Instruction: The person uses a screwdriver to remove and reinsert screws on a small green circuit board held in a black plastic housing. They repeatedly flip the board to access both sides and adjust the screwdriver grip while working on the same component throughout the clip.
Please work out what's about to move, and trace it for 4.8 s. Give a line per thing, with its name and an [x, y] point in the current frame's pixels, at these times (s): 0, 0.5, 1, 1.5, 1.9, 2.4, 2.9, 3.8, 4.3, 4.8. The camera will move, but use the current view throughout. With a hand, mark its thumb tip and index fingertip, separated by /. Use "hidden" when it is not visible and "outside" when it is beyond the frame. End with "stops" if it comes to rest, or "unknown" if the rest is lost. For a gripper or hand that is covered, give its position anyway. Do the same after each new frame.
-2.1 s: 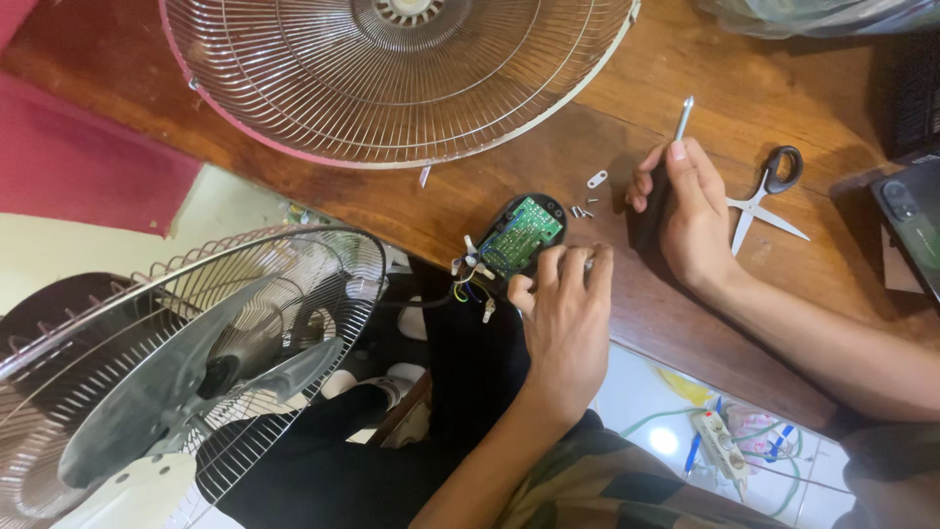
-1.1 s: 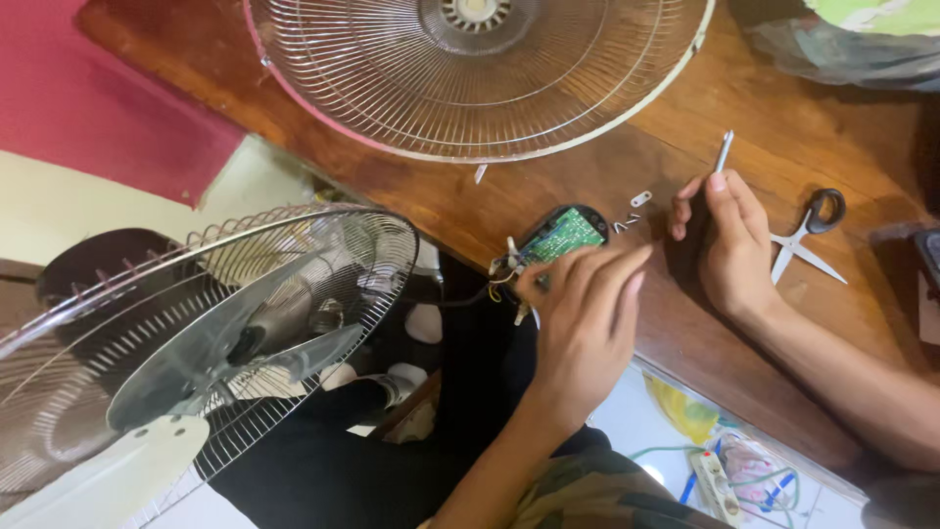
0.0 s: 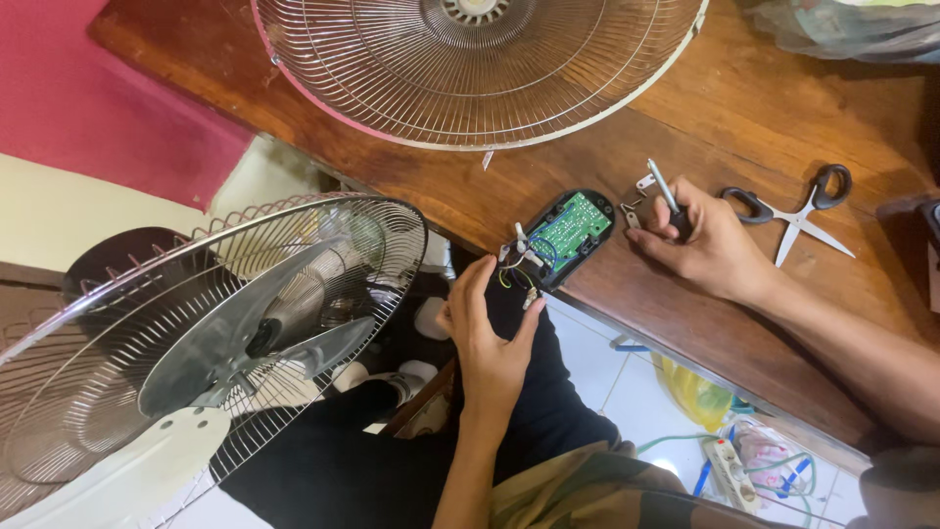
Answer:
black-handled screwdriver: [671, 204] [664, 202] [659, 202] [661, 203] [651, 214] [644, 221] [638, 232] [637, 242] [632, 241] [628, 239]
green and tan circuit board with wires: [568, 229] [568, 229] [568, 229] [568, 229] [560, 230] [567, 230] [566, 248] stops
black plastic housing: [566, 237] [566, 237] [566, 237] [566, 237] [558, 237] [566, 237] [565, 254] stops
left hand: [543, 302]/[491, 257] [523, 295]/[505, 294] [524, 292]/[516, 274] [526, 294]/[518, 278] [549, 297]/[493, 246] [544, 301]/[508, 255] [553, 311]/[518, 259] [558, 301]/[537, 259] [562, 297]/[532, 247] [558, 296]/[537, 256]
right hand: [632, 237]/[667, 228] [628, 232]/[661, 226] [624, 232]/[657, 227] [626, 234]/[658, 228] [608, 250]/[626, 218] [606, 260]/[600, 219] [597, 278]/[598, 233] stops

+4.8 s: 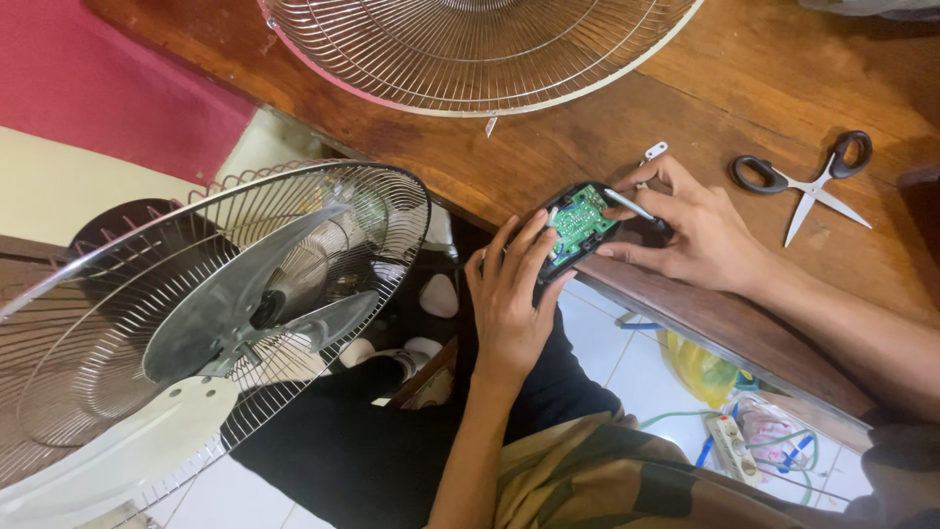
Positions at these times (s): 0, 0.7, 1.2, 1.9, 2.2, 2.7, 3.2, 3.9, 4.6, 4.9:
black-handled screwdriver: [646, 215] [640, 220] [639, 220] [628, 225] [633, 222] [637, 221] [635, 223] [637, 218] [644, 256] [634, 255]
green and tan circuit board with wires: [577, 222] [567, 222] [564, 228] [554, 231] [557, 230] [563, 226] [568, 226] [576, 216] [575, 213] [582, 210]
black plastic housing: [574, 231] [563, 231] [561, 238] [552, 238] [554, 237] [558, 234] [565, 234] [573, 224] [573, 222] [579, 218]
left hand: [572, 274]/[552, 232] [557, 289]/[499, 230] [506, 278]/[496, 257] [519, 290]/[519, 258] [526, 291]/[520, 253] [539, 294]/[519, 251] [546, 250]/[540, 231] [556, 254]/[560, 203] [575, 255]/[564, 202] [577, 253]/[568, 202]
right hand: [609, 256]/[611, 213] [607, 255]/[606, 216] [607, 259]/[601, 217] [602, 259]/[606, 226] [600, 258]/[594, 217] [605, 258]/[600, 217] [606, 259]/[603, 219] [607, 253]/[608, 214] [604, 267]/[593, 238] [610, 265]/[587, 238]

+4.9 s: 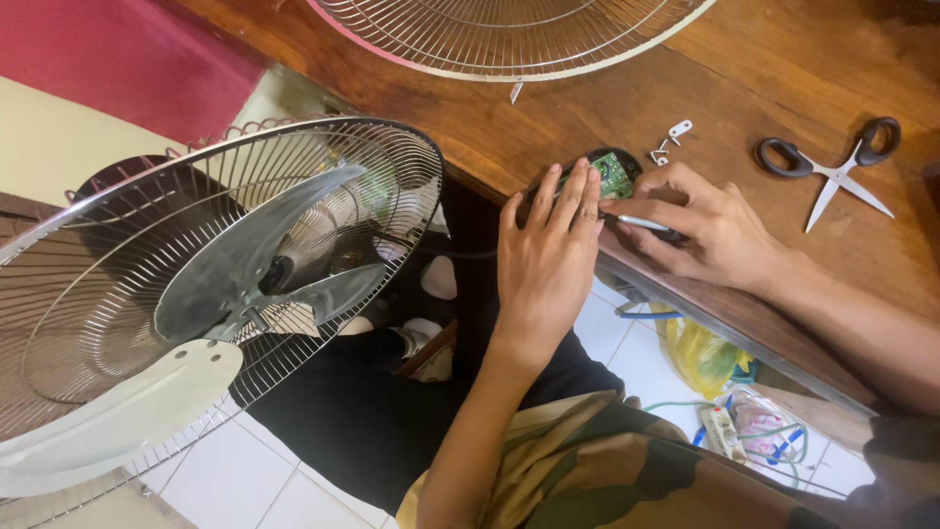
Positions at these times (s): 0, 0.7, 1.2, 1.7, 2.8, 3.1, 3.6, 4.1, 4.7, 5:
black-handled screwdriver: [656, 228] [652, 217] [652, 211] [638, 216] stops
green and tan circuit board with wires: [607, 179] [591, 188] [595, 179] [582, 194] [593, 186] stops
black plastic housing: [602, 188] [588, 195] [591, 191] [579, 198] [590, 192] stops
left hand: [599, 224]/[593, 170] [584, 225]/[570, 180] [591, 211]/[585, 177] [530, 242]/[520, 208] [585, 225]/[565, 175] [581, 220]/[570, 181] [584, 219]/[571, 185] [586, 225]/[570, 187] [572, 238]/[560, 185] [574, 239]/[557, 188]
right hand: [630, 238]/[610, 209] [628, 231]/[608, 198] [627, 232]/[607, 186] [622, 233]/[596, 187] [626, 228]/[601, 183] stops

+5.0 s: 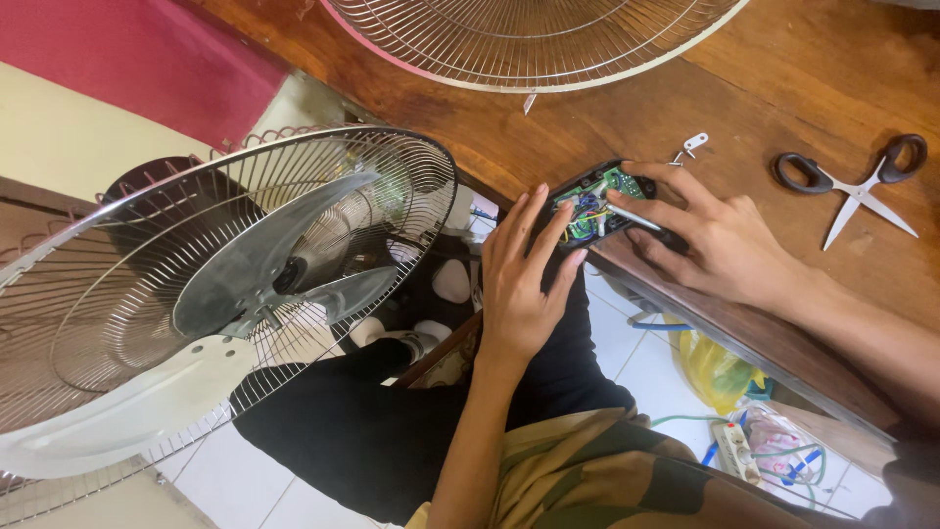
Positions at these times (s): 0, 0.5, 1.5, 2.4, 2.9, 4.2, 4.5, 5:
black-handled screwdriver: [654, 228] [651, 228] [652, 227] [712, 188] [732, 177] [663, 208] stops
green and tan circuit board with wires: [599, 201] [596, 204] [607, 197] [614, 197] [607, 197] [590, 222] stops
black plastic housing: [595, 206] [593, 210] [602, 206] [608, 204] [601, 202] [588, 226] stops
left hand: [582, 252]/[567, 201] [586, 253]/[562, 204] [609, 241]/[597, 190] [609, 241]/[601, 194] [596, 226]/[596, 198] [530, 225]/[531, 212] [519, 223]/[522, 210] [593, 245]/[536, 218]
right hand: [637, 244]/[615, 201] [636, 245]/[609, 201] [636, 243]/[617, 204] [671, 200]/[674, 162] [695, 181]/[698, 166] [630, 240]/[633, 196] [627, 254]/[633, 201] [623, 265]/[627, 195]

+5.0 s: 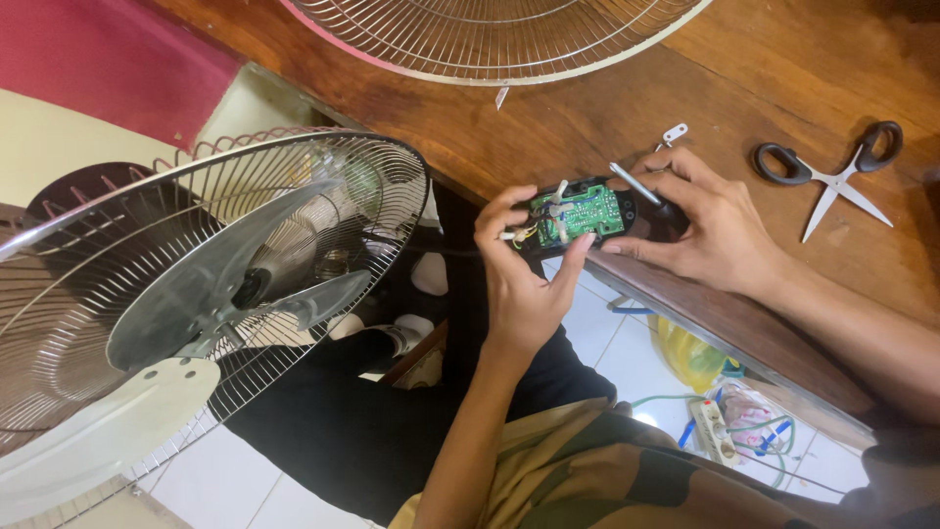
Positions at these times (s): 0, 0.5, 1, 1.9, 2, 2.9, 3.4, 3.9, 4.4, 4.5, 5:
black-handled screwdriver: [652, 200] [660, 195] [668, 191] [654, 202] [656, 207] [674, 203] [676, 204] [680, 214] [664, 244] [668, 248] [706, 240]
green and tan circuit board with wires: [582, 215] [590, 218] [588, 215] [593, 233] [594, 232] [594, 223] [593, 215] [595, 221] [587, 220] [587, 222] [607, 210]
black plastic housing: [577, 219] [585, 221] [586, 218] [590, 236] [591, 235] [594, 235] [593, 236] [593, 233] [585, 226] [585, 227] [604, 235]
left hand: [584, 239]/[524, 212] [550, 225]/[544, 197] [539, 226]/[530, 209] [587, 263]/[557, 232] [587, 257]/[558, 221] [583, 243]/[539, 201] [586, 225]/[544, 194] [617, 259]/[546, 196] [611, 248]/[539, 192] [611, 248]/[537, 191] [618, 236]/[615, 206]
right hand: [613, 255]/[617, 182] [616, 259]/[623, 185] [622, 252]/[625, 184] [630, 265]/[621, 210] [627, 263]/[621, 210] [632, 245]/[634, 192] [641, 225]/[633, 198] [642, 227]/[634, 205] [642, 244]/[630, 232] [643, 246]/[631, 234] [652, 226]/[654, 217]

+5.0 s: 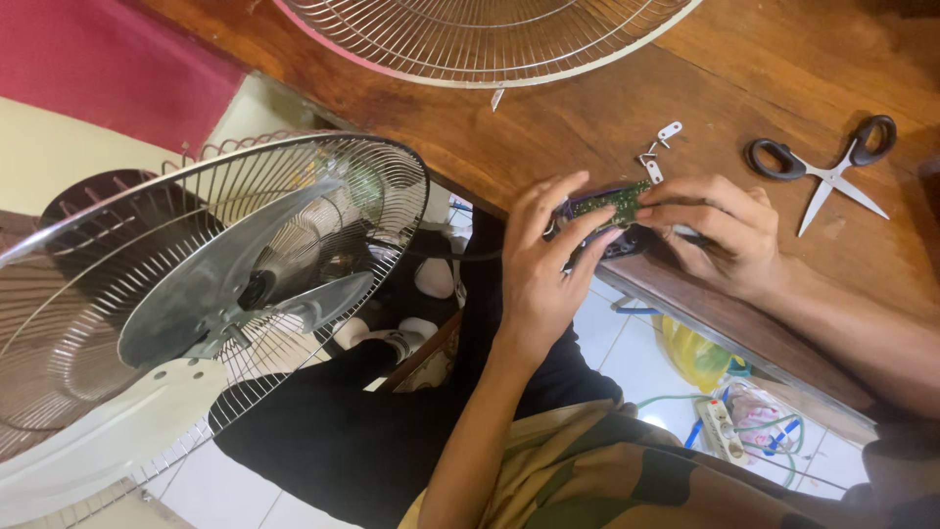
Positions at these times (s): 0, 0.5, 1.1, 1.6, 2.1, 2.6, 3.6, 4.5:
black-handled screwdriver: [701, 235] [664, 230] [663, 212] [659, 208] [660, 213] [653, 199] [619, 220] [620, 217]
green and tan circuit board with wires: [602, 207] [558, 186] [509, 187] [497, 212] [506, 232] [537, 226] [555, 202] [571, 199]
black plastic housing: [599, 232] [603, 245] [587, 238] [583, 237] [581, 238] [592, 230] [611, 199] [611, 199]
left hand: [613, 233]/[609, 203] [550, 214]/[544, 197] [500, 215]/[497, 201] [485, 238]/[489, 228] [499, 251]/[500, 242] [535, 248]/[521, 230] [558, 230]/[545, 213] [570, 226]/[557, 208]
right hand: [647, 222]/[648, 213] [617, 264]/[627, 219] [629, 231]/[624, 202] [627, 226]/[624, 201] [628, 226]/[626, 202] [627, 218]/[631, 193] [631, 242]/[626, 226] [632, 238]/[627, 220]

